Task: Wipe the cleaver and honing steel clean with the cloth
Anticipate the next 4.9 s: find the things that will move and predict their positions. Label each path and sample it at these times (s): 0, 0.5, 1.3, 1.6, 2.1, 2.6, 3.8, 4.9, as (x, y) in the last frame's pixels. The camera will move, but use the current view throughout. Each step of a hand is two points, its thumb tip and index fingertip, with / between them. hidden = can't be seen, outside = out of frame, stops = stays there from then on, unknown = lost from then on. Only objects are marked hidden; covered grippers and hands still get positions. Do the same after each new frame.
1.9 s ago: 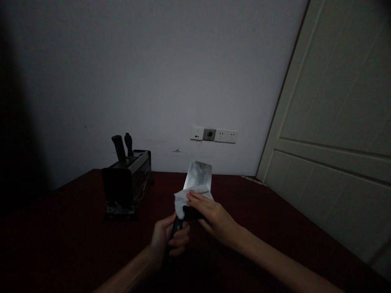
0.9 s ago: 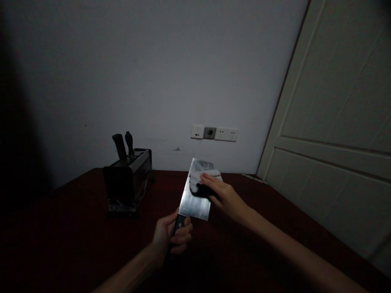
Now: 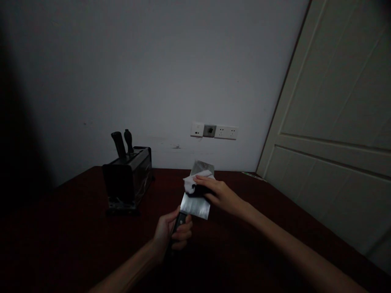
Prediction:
steel cleaver with black handle: (195, 201) (191, 193) (198, 181) (196, 206) (203, 202) (193, 185) (197, 181) (195, 189)
black and white cloth: (197, 185) (203, 189) (195, 196) (195, 188) (202, 169) (188, 207) (192, 200) (223, 172)
left hand: (184, 208)/(188, 222) (181, 207)/(184, 218) (183, 209)/(185, 223) (184, 211)/(186, 226) (187, 213)/(190, 230) (179, 206)/(177, 221) (183, 210)/(183, 226) (181, 204)/(185, 220)
right hand: (205, 194)/(193, 182) (213, 200)/(200, 187) (206, 208)/(192, 195) (203, 200)/(191, 187) (209, 177)/(199, 165) (201, 217)/(186, 201) (202, 210)/(188, 195) (226, 179)/(219, 167)

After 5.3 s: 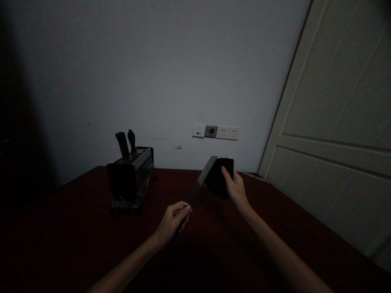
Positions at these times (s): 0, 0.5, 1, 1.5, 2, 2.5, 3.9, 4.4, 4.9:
steel cleaver with black handle: (200, 182) (199, 188) (196, 192) (193, 196) (193, 197) (189, 195) (194, 197) (195, 182) (193, 186)
black and white cloth: (219, 177) (222, 182) (221, 179) (199, 177) (197, 178) (194, 189) (200, 169) (181, 193) (183, 194)
left hand: (191, 207)/(191, 214) (197, 214)/(189, 217) (202, 219)/(194, 231) (204, 221)/(195, 230) (201, 221)/(200, 230) (199, 217)/(198, 227) (203, 225)/(199, 236) stops
right hand: (223, 168)/(218, 170) (220, 172)/(217, 171) (218, 171)/(214, 172) (207, 185)/(199, 171) (202, 183)/(196, 172) (198, 193)/(192, 187) (198, 170)/(195, 166) (184, 197)/(178, 191) (187, 196)/(181, 189)

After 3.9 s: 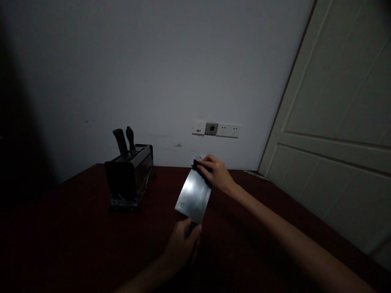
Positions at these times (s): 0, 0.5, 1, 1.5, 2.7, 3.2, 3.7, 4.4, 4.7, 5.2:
steel cleaver with black handle: (194, 195) (195, 180) (193, 184) (192, 194) (191, 196) (193, 197) (191, 198) (192, 190) (193, 187) (190, 187)
black and white cloth: (200, 167) (181, 191) (183, 192) (201, 178) (189, 171) (191, 172) (194, 197) (205, 183) (199, 193) (195, 209)
left hand: (204, 224)/(199, 235) (200, 221)/(195, 231) (201, 223)/(197, 234) (201, 223)/(197, 235) (201, 224)/(196, 235) (202, 226)/(198, 236) (202, 222)/(198, 233) (202, 217)/(199, 228) stops
right hand: (198, 167)/(195, 163) (184, 195)/(177, 189) (187, 194)/(181, 187) (204, 183)/(198, 177) (191, 173)/(186, 170) (193, 175)/(187, 171) (197, 203)/(190, 197) (211, 188)/(205, 183) (206, 196)/(200, 189) (200, 214)/(196, 209)

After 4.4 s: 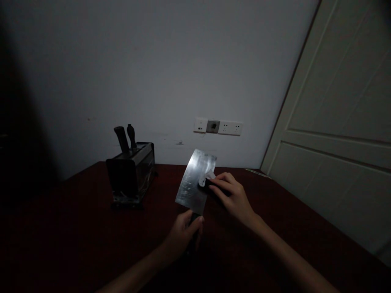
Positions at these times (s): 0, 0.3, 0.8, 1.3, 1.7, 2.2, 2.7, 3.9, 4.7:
steel cleaver with black handle: (194, 188) (194, 186) (192, 185) (193, 184) (192, 182) (186, 180) (183, 175) (200, 176) (193, 175)
black and white cloth: (207, 182) (201, 192) (196, 208) (196, 203) (192, 200) (210, 201) (214, 210) (223, 220) (211, 211)
left hand: (203, 216)/(201, 226) (203, 215)/(199, 225) (202, 223)/(201, 224) (202, 221)/(198, 222) (201, 220)/(195, 226) (197, 210)/(196, 208) (200, 204)/(196, 202) (205, 193)/(206, 202) (186, 191)/(193, 198)
right hand: (213, 187)/(207, 182) (208, 195)/(201, 188) (202, 213)/(197, 208) (199, 210)/(197, 206) (195, 207)/(193, 204) (212, 205)/(212, 203) (210, 213)/(210, 203) (191, 222)/(190, 222) (214, 218)/(212, 211)

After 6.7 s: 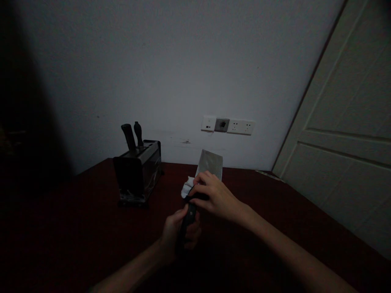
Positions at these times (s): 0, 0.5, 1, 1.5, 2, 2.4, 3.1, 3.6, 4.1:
steel cleaver with black handle: (208, 168) (209, 169) (210, 169) (210, 170) (203, 178) (202, 175) (196, 170) (196, 171) (193, 143)
black and white cloth: (192, 190) (195, 191) (194, 190) (194, 190) (226, 186) (221, 213) (234, 222) stops
left hand: (191, 204)/(198, 219) (189, 203)/(196, 218) (190, 204)/(196, 219) (190, 205)/(197, 219) (187, 197)/(194, 209) (188, 196)/(195, 209) (187, 178)/(193, 189) (190, 176)/(191, 190) (186, 173)/(206, 184)
right hand: (193, 202)/(190, 197) (196, 201)/(195, 197) (194, 201)/(195, 197) (194, 200)/(194, 197) (229, 195)/(227, 193) (227, 222)/(221, 217) (200, 219)/(185, 206) (184, 207)/(175, 202) (198, 145)/(188, 133)

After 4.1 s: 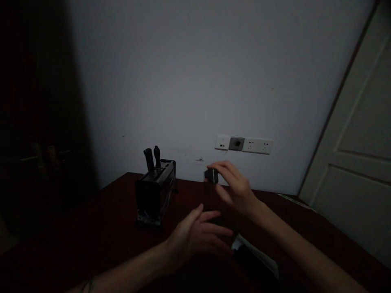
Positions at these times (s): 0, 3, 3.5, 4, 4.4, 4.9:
steel cleaver with black handle: (211, 178) (160, 164) stops
right hand: (216, 180)/(206, 169) (156, 157)/(163, 150) (157, 159)/(162, 150) (156, 162)/(161, 150) (165, 162)/(173, 148) (201, 176)/(199, 161)

